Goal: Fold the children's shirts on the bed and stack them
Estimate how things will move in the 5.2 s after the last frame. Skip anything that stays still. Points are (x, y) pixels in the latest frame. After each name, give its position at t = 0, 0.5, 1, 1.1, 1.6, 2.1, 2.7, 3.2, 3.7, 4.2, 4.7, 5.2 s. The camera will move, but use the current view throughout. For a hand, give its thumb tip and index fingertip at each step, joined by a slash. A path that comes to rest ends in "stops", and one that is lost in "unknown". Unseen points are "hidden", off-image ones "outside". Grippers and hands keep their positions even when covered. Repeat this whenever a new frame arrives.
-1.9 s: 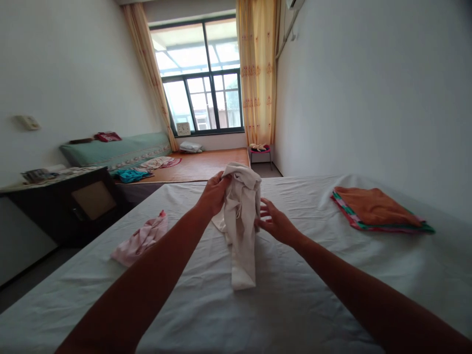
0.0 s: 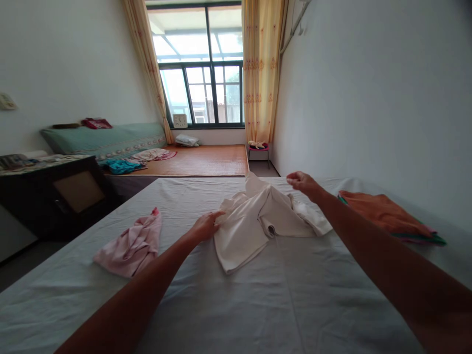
white T-shirt with cartoon print: (262, 214) (252, 211) (265, 243) (264, 196) (266, 154) (265, 223) (261, 234) (259, 235) (258, 228) (259, 227) (258, 221) (259, 225)
left hand: (218, 226)/(225, 214) (208, 203)/(212, 200) (198, 174)/(198, 169) (190, 145)/(189, 140) (120, 105)/(115, 84) (206, 152)/(201, 148) (210, 214)/(212, 209) (219, 193)/(219, 193) (219, 195)/(218, 190) (195, 279)/(204, 243) (179, 253)/(185, 237) (196, 254)/(200, 252)
right hand: (285, 183)/(284, 182) (301, 207)/(295, 206) (315, 176)/(317, 177) (329, 149)/(326, 151) (379, 126)/(384, 126) (320, 168)/(319, 166) (297, 209)/(291, 207) (289, 187)/(290, 187) (285, 192)/(284, 188) (345, 279)/(313, 258) (345, 254)/(330, 246) (334, 241)/(328, 242)

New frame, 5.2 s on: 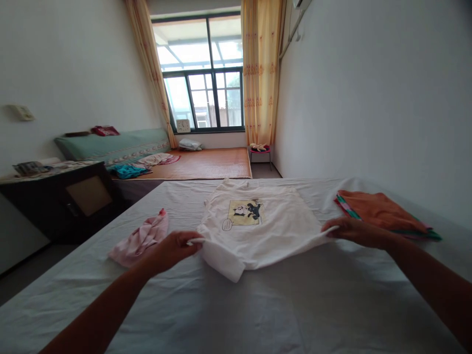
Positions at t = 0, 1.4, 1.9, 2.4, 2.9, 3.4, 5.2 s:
white T-shirt with cartoon print: (260, 222) (261, 211) (262, 218) (262, 219) (259, 220) (258, 221) (263, 216)
left hand: (202, 247)/(205, 246) (206, 218)/(209, 209) (207, 222)/(209, 217) (212, 206)/(214, 207) (215, 212)/(217, 211) (210, 210)/(214, 208) (211, 222)/(211, 212)
right hand: (329, 236)/(325, 237) (316, 210)/(311, 211) (319, 223)/(320, 230) (312, 221)/(315, 221) (271, 216)/(270, 214) (241, 212)/(241, 209) unknown

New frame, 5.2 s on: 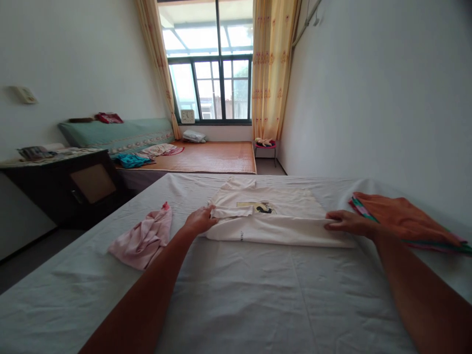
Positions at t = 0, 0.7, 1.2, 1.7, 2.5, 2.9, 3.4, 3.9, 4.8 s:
left hand: (216, 219)/(217, 209) (212, 212)/(215, 201) (211, 208)/(216, 201) (236, 216)/(241, 206) (247, 230)/(247, 214) (243, 230)/(244, 216) (242, 230)/(243, 217) (241, 231)/(242, 218) (224, 189)/(222, 191)

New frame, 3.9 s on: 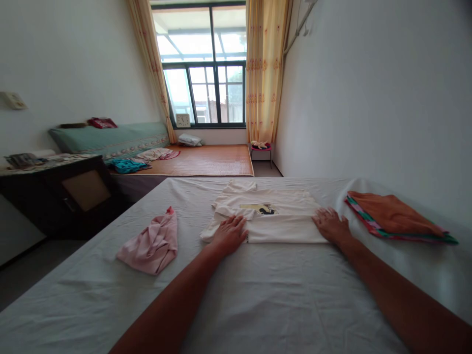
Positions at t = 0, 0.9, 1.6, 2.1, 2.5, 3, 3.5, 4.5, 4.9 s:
white T-shirt with cartoon print: (271, 216) (272, 219) (275, 217) (277, 224) stops
left hand: (247, 233)/(246, 220) (226, 193)/(225, 194) (233, 188)/(231, 191) (229, 210)/(227, 214) (228, 211)/(226, 216) (228, 209)/(224, 212) (229, 206)/(228, 208) (222, 219)/(221, 208) (245, 223)/(242, 212)
right hand: (312, 218)/(311, 210) (310, 194)/(310, 188) (314, 192)/(317, 192) (324, 218)/(319, 217) unknown

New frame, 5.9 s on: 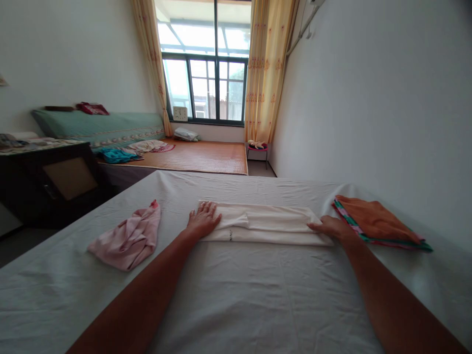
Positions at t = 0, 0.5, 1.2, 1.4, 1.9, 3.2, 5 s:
white T-shirt with cartoon print: (260, 224) (242, 225) (233, 225) (230, 224) (201, 227) (210, 221) hidden
right hand: (309, 224)/(319, 227) (276, 212)/(275, 209) (277, 223)/(287, 227) (277, 221)/(280, 222) (198, 216)/(202, 215) (221, 215)/(223, 211) unknown

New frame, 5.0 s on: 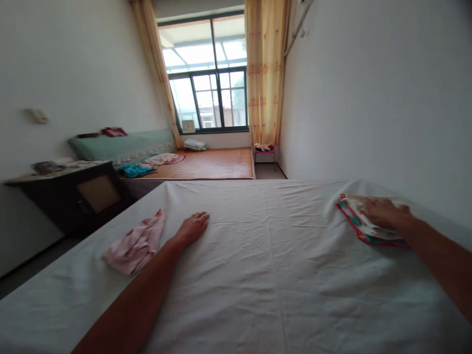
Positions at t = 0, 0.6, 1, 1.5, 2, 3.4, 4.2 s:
pink shirt with red collar: (136, 245) (144, 245) (235, 232) (235, 226) (246, 224) (267, 252) (266, 230)
left hand: (205, 222)/(208, 216) (152, 232)/(153, 229) (237, 212)/(235, 219) (215, 210)/(215, 210) (209, 214)/(208, 218) (216, 216)/(217, 215) (228, 227)/(234, 218)

